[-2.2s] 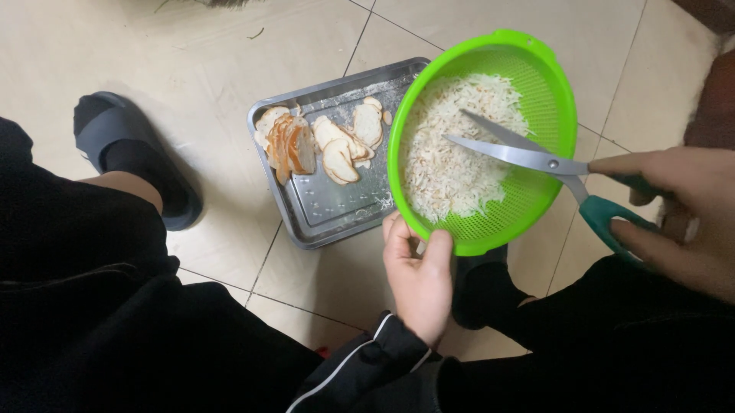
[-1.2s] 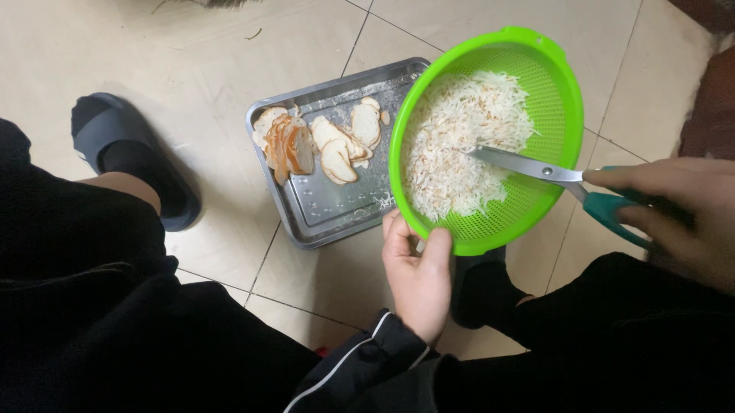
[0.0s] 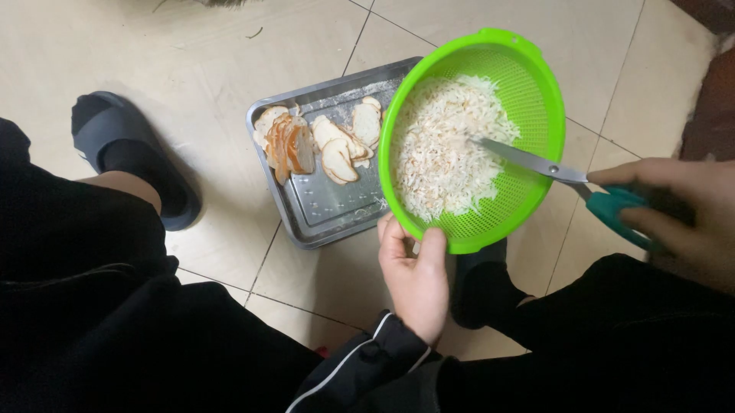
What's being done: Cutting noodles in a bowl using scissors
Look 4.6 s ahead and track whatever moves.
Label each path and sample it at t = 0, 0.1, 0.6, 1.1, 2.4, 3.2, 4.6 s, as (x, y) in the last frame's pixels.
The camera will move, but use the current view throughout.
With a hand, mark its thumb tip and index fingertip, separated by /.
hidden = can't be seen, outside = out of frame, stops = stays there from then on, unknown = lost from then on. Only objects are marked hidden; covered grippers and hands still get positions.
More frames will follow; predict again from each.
green plastic colander: (472, 141) (468, 141) (484, 151) (484, 145) (476, 142) (466, 139) (459, 134)
scissors with teal handles: (566, 176) (563, 176) (580, 148) (553, 176) (550, 179) (555, 179) (548, 194)
left hand: (437, 238)/(432, 226) (435, 239)/(430, 231) (436, 241)/(431, 243) (436, 240)/(433, 223) (432, 240)/(431, 224) (429, 238)/(426, 223) (427, 238)/(423, 221)
right hand: (628, 226)/(595, 179) (625, 230)/(592, 181) (620, 229)/(620, 151) (606, 244)/(582, 177) (599, 257)/(582, 179) (620, 232)/(584, 189) (602, 258)/(579, 198)

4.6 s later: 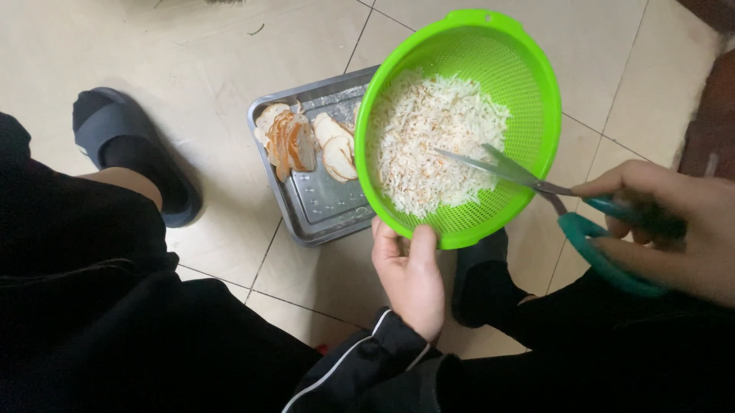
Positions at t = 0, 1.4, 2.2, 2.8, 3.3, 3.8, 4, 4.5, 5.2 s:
green plastic colander: (458, 130) (478, 135) (471, 136) (478, 136) (472, 135) (480, 139) stops
scissors with teal handles: (550, 190) (552, 160) (562, 155) (557, 161) (556, 169) (553, 181) (551, 184) (549, 184) (547, 194)
left hand: (426, 235)/(422, 219) (431, 240)/(431, 224) (429, 239)/(428, 219) (430, 238)/(430, 223) (429, 237)/(427, 218) (433, 237)/(433, 216) stops
right hand: (605, 254)/(581, 194) (604, 231)/(587, 159) (611, 232)/(597, 156) (614, 217)/(590, 166) (607, 233)/(583, 172) (611, 241)/(584, 190) (610, 240)/(582, 190) (613, 235)/(579, 190) (616, 250)/(575, 202)

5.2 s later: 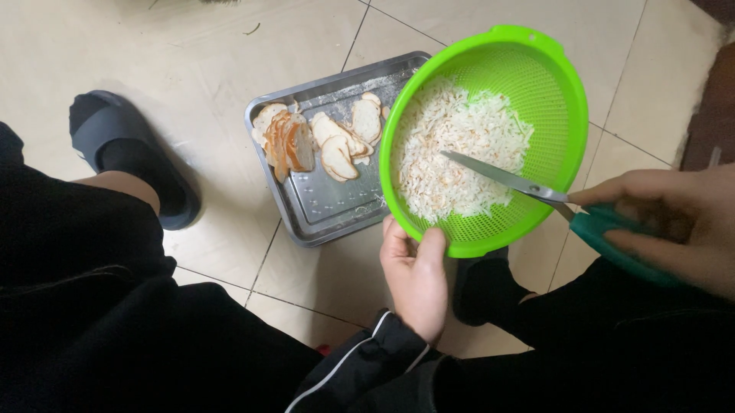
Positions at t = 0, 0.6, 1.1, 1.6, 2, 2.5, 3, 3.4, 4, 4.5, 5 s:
green plastic colander: (483, 141) (482, 140) (487, 141) (513, 149) (493, 144) (519, 148) (482, 139) (516, 142) (479, 138) (513, 137) (498, 130)
scissors with teal handles: (549, 195) (547, 198) (545, 191) (541, 187) (547, 197) (540, 196) (539, 210) (535, 208) (534, 223) (531, 212) (534, 231)
left hand: (436, 238)/(437, 220) (435, 237)/(436, 221) (438, 236)/(439, 215) (449, 242)/(454, 224) (441, 239)/(442, 216) (452, 244)/(454, 223) (435, 237)/(435, 218) (448, 243)/(450, 218) (433, 238)/(433, 216) (446, 242)/(447, 216) (439, 241)/(436, 213)
right hand: (618, 251)/(577, 203) (614, 256)/(576, 206) (615, 255)/(578, 193) (609, 239)/(572, 192) (613, 251)/(577, 200) (613, 243)/(573, 198) (610, 275)/(570, 212) (616, 256)/(571, 213) (609, 283)/(562, 227) (612, 256)/(565, 217) (616, 280)/(560, 230)

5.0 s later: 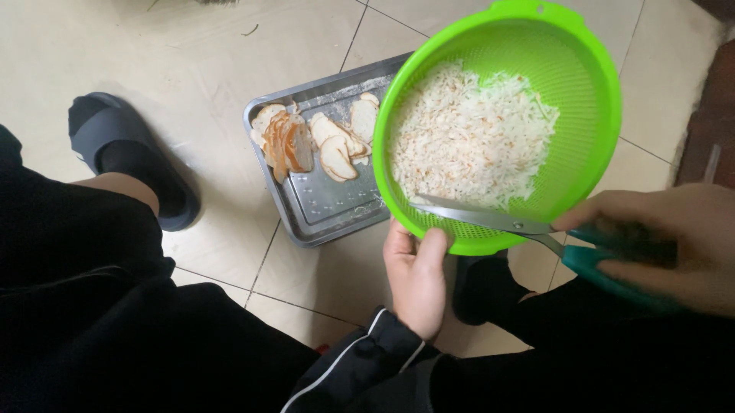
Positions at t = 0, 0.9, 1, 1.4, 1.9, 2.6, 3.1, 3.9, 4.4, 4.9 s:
green plastic colander: (497, 128) (491, 131) (479, 130) (472, 135) (487, 131) (494, 130) (494, 129) (477, 128) (454, 124) (438, 130)
scissors with teal handles: (535, 229) (538, 228) (543, 228) (540, 231) (532, 233) (528, 226) (528, 229) (544, 224) (559, 194) (575, 204)
left hand: (439, 241)/(436, 213) (436, 241)/(436, 215) (432, 240)/(430, 217) (432, 238)/(431, 221) (435, 240)/(436, 216) (436, 240)/(434, 212) (436, 242)/(435, 211) (430, 238)/(428, 215) (425, 235)/(421, 214) (417, 232)/(414, 218)
right hand: (618, 278)/(561, 228) (619, 266)/(566, 227) (624, 274)/(571, 232) (613, 282)/(562, 236) (607, 277)/(558, 235) (613, 266)/(559, 226) (611, 277)/(563, 236) (616, 278)/(574, 230) (619, 258)/(588, 203) (622, 278)/(607, 192)

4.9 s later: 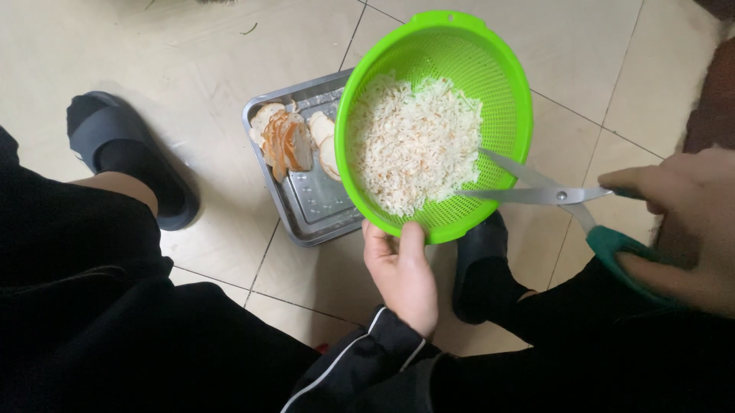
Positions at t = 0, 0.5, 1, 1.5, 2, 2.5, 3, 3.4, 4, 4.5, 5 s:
green plastic colander: (434, 127) (459, 126) (476, 136) (477, 136) (468, 134) (468, 130) (486, 137) (486, 137) (469, 134) (485, 140) (498, 144)
scissors with teal handles: (572, 200) (563, 178) (553, 168) (545, 169) (550, 176) (567, 172) (544, 165) (545, 154) (548, 177) (548, 163) (549, 157)
left hand: (414, 230)/(411, 215) (426, 235)/(420, 210) (431, 239)/(430, 216) (434, 239)/(433, 217) (430, 237)/(427, 219) (426, 236)/(423, 215) (435, 240)/(431, 210) (434, 241)/(432, 214) (429, 239)/(425, 212) (434, 241)/(433, 218) (438, 243)/(440, 221)
right hand: (620, 274)/(605, 188) (612, 248)/(604, 160) (601, 246)/(594, 146) (610, 212)/(582, 159) (622, 226)/(584, 166) (608, 267)/(599, 167) (593, 247)/(584, 157) (611, 212)/(582, 151) (607, 246)/(579, 168) (589, 250)/(584, 162) (613, 216)/(584, 156)

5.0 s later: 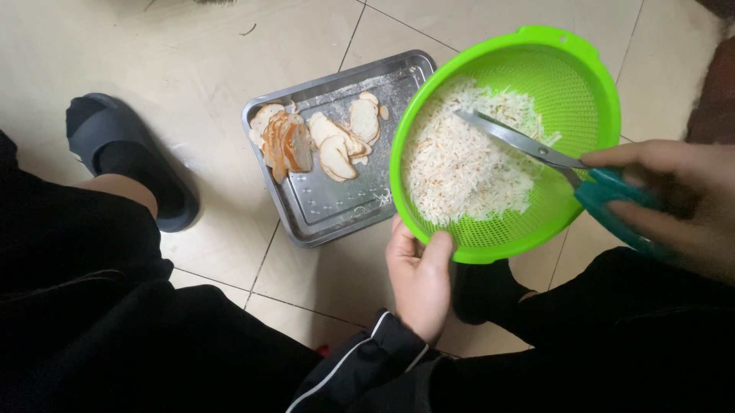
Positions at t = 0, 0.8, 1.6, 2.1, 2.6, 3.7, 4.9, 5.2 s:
green plastic colander: (505, 145) (503, 142) (491, 137) (502, 141) (493, 141) (506, 141) (494, 137) (488, 137)
scissors with teal handles: (556, 158) (564, 163) (544, 189) (542, 181) (538, 193) (543, 185) (545, 191) (541, 206)
left hand: (442, 243)/(445, 221) (439, 241)/(440, 211) (435, 238)/(434, 209) (440, 239)/(442, 215) (436, 239)/(436, 211) (442, 242)/(443, 213) (437, 239)/(437, 212) (435, 237)/(435, 214)
right hand: (619, 219)/(592, 158) (615, 242)/(603, 160) (603, 266)/(577, 185) (612, 231)/(575, 177) (604, 258)/(573, 191) (614, 237)/(575, 184) (621, 241)/(575, 190) (609, 268)/(575, 201)

